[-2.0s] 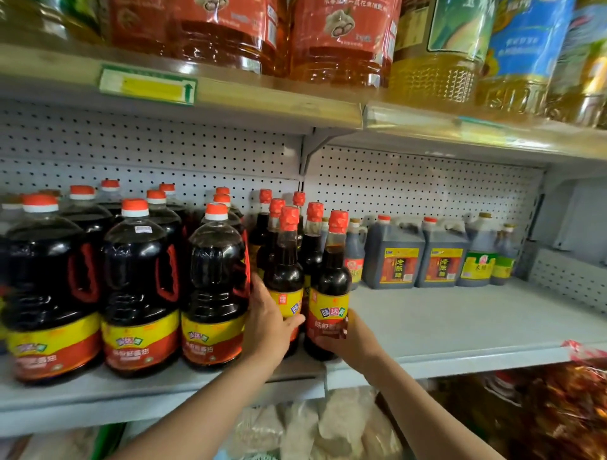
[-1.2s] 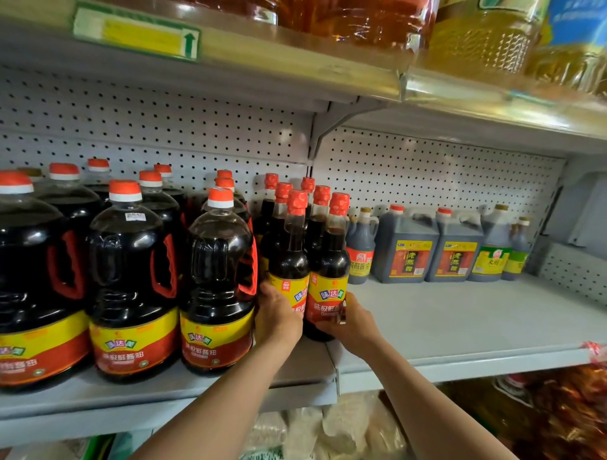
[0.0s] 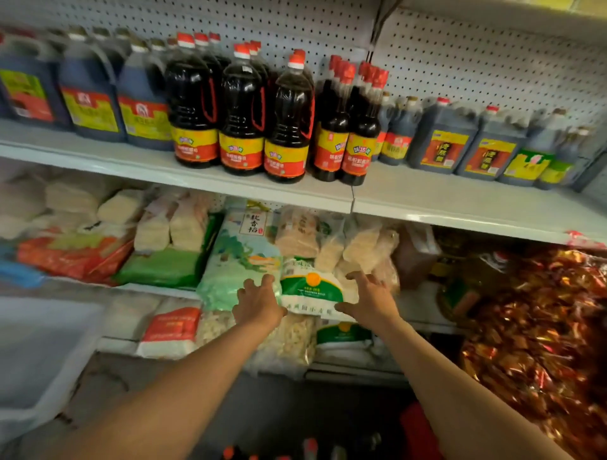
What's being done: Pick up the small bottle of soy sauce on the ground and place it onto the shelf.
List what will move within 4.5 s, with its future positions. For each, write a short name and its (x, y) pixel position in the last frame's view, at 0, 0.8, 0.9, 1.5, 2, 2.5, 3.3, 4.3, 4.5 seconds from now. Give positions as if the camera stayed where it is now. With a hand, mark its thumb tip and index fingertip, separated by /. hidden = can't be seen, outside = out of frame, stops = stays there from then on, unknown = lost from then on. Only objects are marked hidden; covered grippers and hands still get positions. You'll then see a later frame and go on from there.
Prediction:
slim red-capped soy sauce bottle: hidden (224, 449) (224, 449) (229, 458) outside (247, 422) (332, 157) (336, 143) (334, 141)
slim red-capped soy sauce bottle: hidden (245, 458) (245, 458) outside outside (293, 423) (393, 167) (369, 145) (369, 145)
left hand: (286, 308)/(272, 278) (217, 457)/(205, 442) outside/(212, 447) outside/(228, 450) (218, 441)/(214, 441) (258, 351)/(256, 362) (354, 66)/(347, 77) (358, 107)/(346, 94) (354, 105)/(346, 94)
right hand: (335, 306)/(348, 277) (248, 452)/(266, 439) (249, 457)/(264, 449) outside/(253, 456) (257, 439)/(261, 446) (304, 369)/(307, 365) (416, 83)/(417, 98) (374, 102)/(381, 105) (367, 123)/(381, 111)

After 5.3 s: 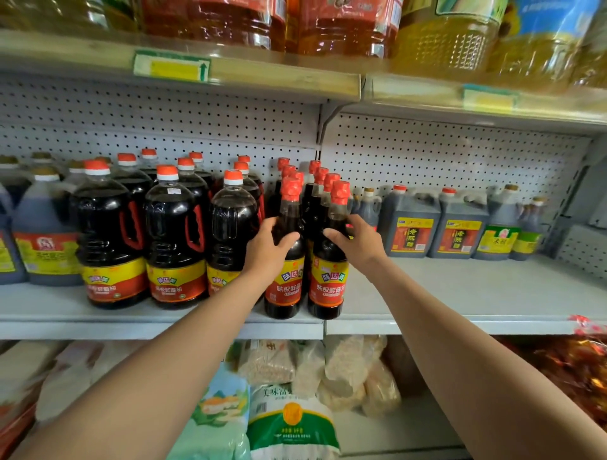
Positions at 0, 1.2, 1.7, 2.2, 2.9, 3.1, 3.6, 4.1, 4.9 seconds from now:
left hand: (294, 232)/(280, 220) (284, 233)/(282, 214) (282, 236)/(271, 221) (287, 298)/(271, 289) (290, 294)/(266, 285) (290, 293)/(268, 282) (291, 282)/(270, 274) (294, 154)/(285, 146) (286, 147)/(293, 167)
right hand: (326, 228)/(339, 220) (325, 227)/(340, 219) (330, 237)/(338, 228) (324, 293)/(330, 274) (322, 299)/(333, 274) (317, 296)/(328, 270) (314, 287)/(325, 263) (312, 275)/(321, 239) (314, 254)/(318, 236)

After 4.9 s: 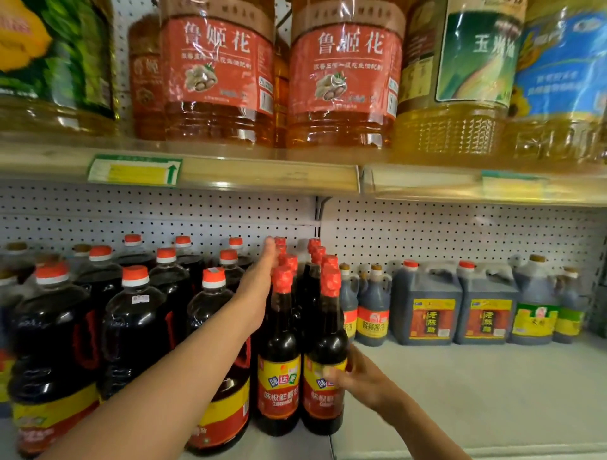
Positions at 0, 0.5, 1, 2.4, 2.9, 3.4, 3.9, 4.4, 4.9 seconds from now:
left hand: (277, 239)/(287, 254) (298, 246)/(294, 261) (303, 254)/(300, 260) (278, 224)/(280, 248) (276, 230)/(285, 251) (275, 228)/(290, 244) (281, 230)/(286, 245) (274, 232)/(271, 229) (291, 377)/(263, 376)
right hand: (315, 370)/(319, 339) (321, 250)/(331, 252) (321, 262)/(327, 262) (322, 237)/(333, 247) (307, 247)/(309, 249) (316, 243)/(319, 251) (314, 243)/(320, 252) (337, 257)/(338, 268) (330, 400)/(331, 361)

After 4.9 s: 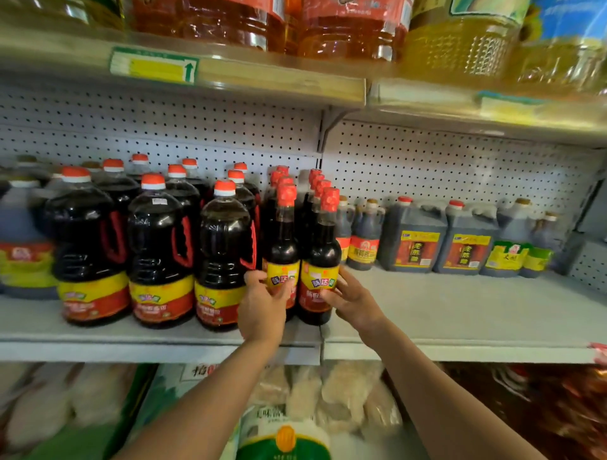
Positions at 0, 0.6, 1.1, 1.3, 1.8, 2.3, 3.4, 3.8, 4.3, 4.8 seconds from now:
slim red-capped soy sauce bottle: (282, 261) (281, 259) (280, 260) (284, 275) stops
slim red-capped soy sauce bottle: (321, 264) (321, 262) (319, 262) (323, 277) stops
left hand: (291, 278)/(267, 277) (289, 272)/(280, 303) (288, 273)/(277, 301) (277, 195)/(274, 217) (283, 145)/(273, 166) (283, 166)/(283, 184) (299, 171)/(287, 180) (296, 173)/(291, 185) (293, 172)/(291, 185) (290, 144)/(269, 159)
right hand: (323, 297)/(325, 269) (311, 295)/(320, 273) (311, 293)/(320, 273) (329, 240)/(330, 227) (342, 160)/(330, 177) (326, 168)/(312, 193) (325, 170)/(315, 196) (323, 183)/(317, 196) (325, 179)/(318, 197) (361, 194)/(377, 191)

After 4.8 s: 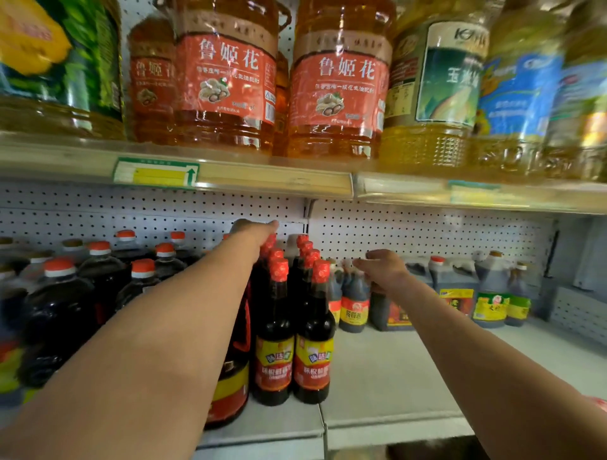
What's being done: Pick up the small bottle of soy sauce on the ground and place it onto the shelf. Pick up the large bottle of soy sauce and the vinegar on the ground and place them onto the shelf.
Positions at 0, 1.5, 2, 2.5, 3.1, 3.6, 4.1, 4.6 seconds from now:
left hand: (281, 220)/(260, 232) outside unknown
right hand: (351, 263)/(365, 257) outside unknown

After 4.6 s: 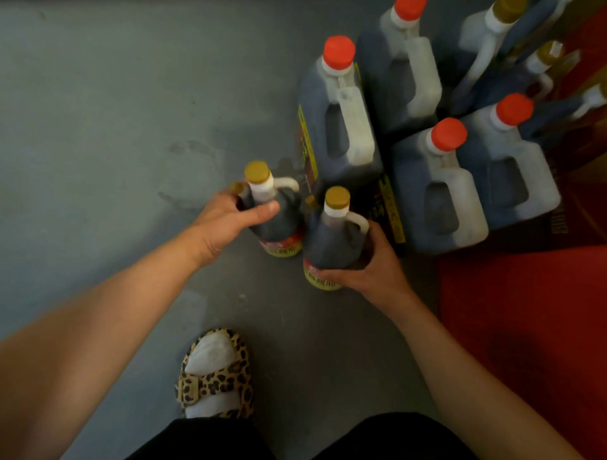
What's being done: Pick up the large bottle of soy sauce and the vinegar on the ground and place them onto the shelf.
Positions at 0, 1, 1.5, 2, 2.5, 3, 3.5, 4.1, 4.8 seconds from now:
small gold-capped soy sauce jug with spout: (333, 244) (327, 187) hidden hidden hidden hidden hidden hidden hidden

